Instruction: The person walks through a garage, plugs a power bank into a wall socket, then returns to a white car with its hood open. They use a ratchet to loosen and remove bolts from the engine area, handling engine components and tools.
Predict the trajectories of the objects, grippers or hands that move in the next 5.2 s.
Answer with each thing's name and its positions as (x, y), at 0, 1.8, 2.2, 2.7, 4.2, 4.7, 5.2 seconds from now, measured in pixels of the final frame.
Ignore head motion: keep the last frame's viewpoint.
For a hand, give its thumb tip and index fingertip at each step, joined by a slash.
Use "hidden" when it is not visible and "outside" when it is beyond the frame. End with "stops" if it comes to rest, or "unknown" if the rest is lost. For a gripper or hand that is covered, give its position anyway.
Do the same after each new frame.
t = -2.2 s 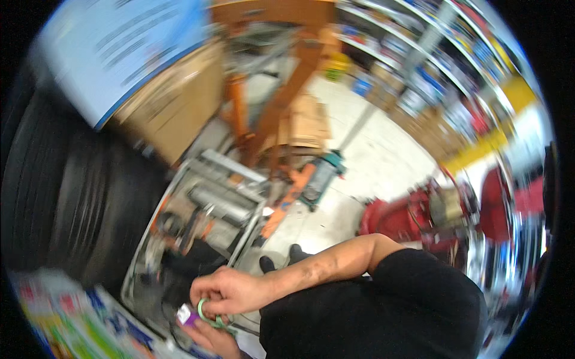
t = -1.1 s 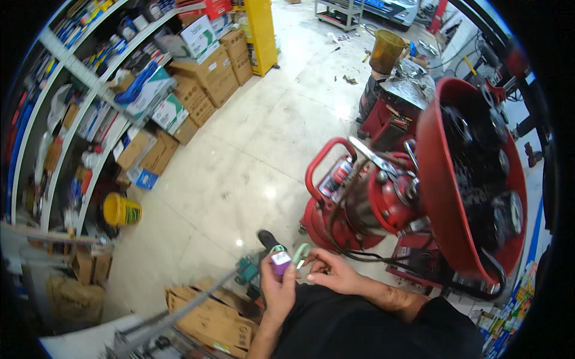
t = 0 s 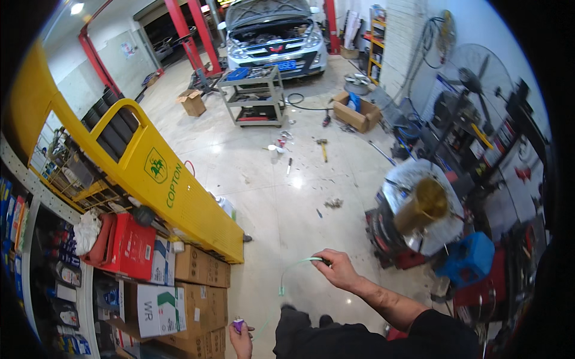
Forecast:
purple charger plug: (238, 325) (154, 167) (126, 181) (102, 194) (77, 314) (86, 350) (73, 342)
green multi-head charging cable: (282, 290) (169, 133) (138, 151) (108, 181) (71, 309) (76, 337) (73, 351)
left hand: (243, 323)/(242, 324) (154, 165)/(156, 167) (150, 164)/(155, 164) (102, 191)/(103, 196) (76, 313)/(78, 314) (86, 350)/(87, 350) outside
right hand: (318, 262)/(318, 259) (194, 93)/(193, 94) (128, 135)/(131, 136) (105, 175)/(108, 175) (64, 298)/(66, 299) (64, 316)/(65, 316) (71, 330)/(72, 329)

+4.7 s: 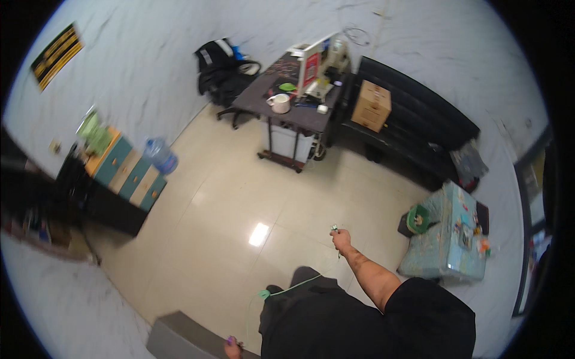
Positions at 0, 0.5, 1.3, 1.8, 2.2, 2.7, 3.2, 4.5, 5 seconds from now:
purple charger plug: (232, 341) (246, 278) (277, 149) (374, 123) (412, 123) (422, 140) (424, 145) (466, 96) (472, 100)
green multi-head charging cable: (264, 294) (219, 202) (297, 172) (400, 160) (427, 150) (437, 162) (442, 160) (474, 100) (478, 106)
gray power bank: hidden (433, 145) (433, 145) (433, 145) (433, 145) (433, 145) (433, 145) (474, 90) (478, 91)
left hand: (231, 337)/(232, 337) (146, 222)/(153, 232) (278, 151)/(277, 154) (376, 128)/(373, 127) (415, 125)/(412, 127) (424, 144)/(421, 140) (425, 148)/(423, 142) (466, 95)/(466, 94) (470, 97)/(470, 96)
right hand: (331, 232)/(331, 236) (289, 194)/(291, 198) (344, 188)/(340, 187) (393, 152)/(391, 156) (433, 153)/(430, 157) (445, 161)/(444, 161) (455, 161)/(455, 162) (478, 99)/(477, 100) (480, 104)/(479, 107)

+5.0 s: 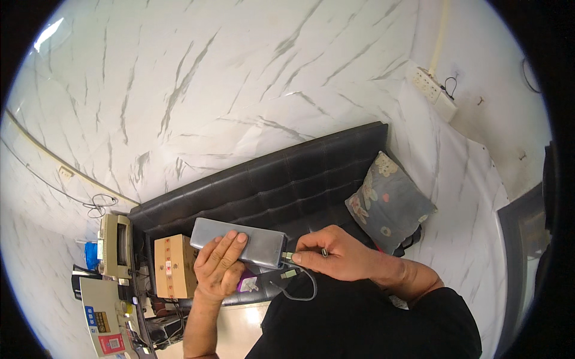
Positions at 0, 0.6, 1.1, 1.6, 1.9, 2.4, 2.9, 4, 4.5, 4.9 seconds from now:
purple charger plug: (247, 284) (254, 289) (301, 271) (384, 144) (419, 90) (423, 88) (431, 88) stops
green multi-head charging cable: (289, 272) (292, 239) (312, 267) (384, 217) (413, 179) (415, 166) (413, 157) (389, 144) (387, 153) (384, 146)
gray power bank: (239, 242) (249, 247) (310, 228) (423, 229) (434, 233) (425, 218) (415, 213) (328, 137) stops
left hand: (241, 260)/(234, 268) (250, 266)/(242, 274) (300, 249)/(293, 254) (389, 158)/(378, 145) (416, 97)/(409, 89) (421, 92)/(412, 85) (430, 95)/(422, 87) (270, 328)/(268, 326) (281, 331)/(282, 331) (279, 307)/(280, 308)
right hand: (294, 260)/(299, 263) (298, 264)/(302, 275) (334, 239)/(326, 244) (409, 252)/(402, 242) (420, 251)/(411, 245) (415, 235)/(407, 233) (403, 231)/(399, 230) (330, 145)/(330, 150) (327, 141)/(326, 147) (327, 155)/(325, 157)

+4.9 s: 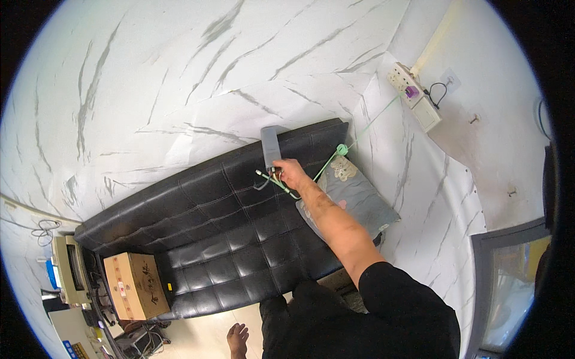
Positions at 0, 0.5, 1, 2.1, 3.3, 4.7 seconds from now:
green multi-head charging cable: (342, 150) (344, 165) (337, 152) (363, 165) (356, 164) (352, 170)
gray power bank: (271, 149) (268, 146) (290, 171) (318, 241) stops
left hand: (237, 325)/(238, 324) (233, 335)/(233, 334) (237, 334)/(236, 333) (249, 350)/(248, 348) (242, 342)/(243, 340) (181, 306)/(181, 312)
right hand: (273, 161)/(271, 163) (260, 162)/(258, 161) (280, 189)/(279, 184) (328, 238)/(329, 234) (391, 94)/(384, 97) (302, 323)/(302, 325)

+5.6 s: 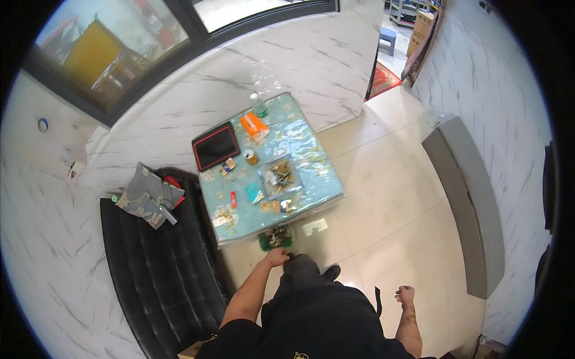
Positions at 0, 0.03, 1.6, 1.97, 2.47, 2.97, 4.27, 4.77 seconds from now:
left hand: (286, 258)/(284, 254) (291, 253)/(289, 249) (374, 68)/(373, 71) (356, 32)/(353, 35) (353, 9)/(351, 11) outside outside outside
right hand: (398, 289)/(397, 290) (404, 285)/(402, 285) (403, 47)/(403, 49) (411, 53)/(412, 56) (376, 2)/(376, 3) (392, 19)/(393, 20) outside outside

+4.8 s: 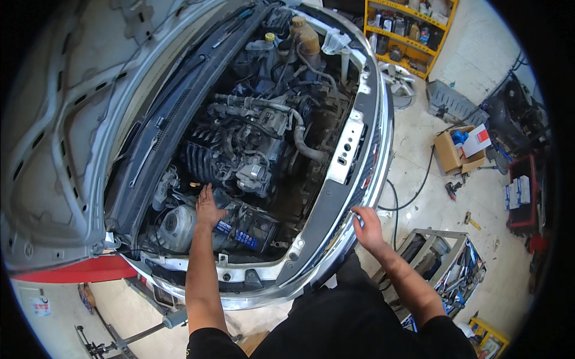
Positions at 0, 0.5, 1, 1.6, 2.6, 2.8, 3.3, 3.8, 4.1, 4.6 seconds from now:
black plastic fuse box: (223, 199) (226, 210) (232, 207) (221, 200) (237, 188) (236, 188) (241, 195) stops
left hand: (223, 209)/(209, 185) (226, 220)/(214, 200) (235, 218)/(220, 195) (228, 206)/(209, 203) (236, 204)/(229, 198) (236, 206)/(231, 197) (230, 210)/(227, 202) stops
right hand: (355, 218)/(355, 211) (327, 183)/(325, 175) (329, 183)/(326, 176) (232, 207)/(229, 191) (228, 196)/(234, 182) (224, 199)/(230, 182) (228, 196)/(234, 192) (235, 197)/(240, 193) stops

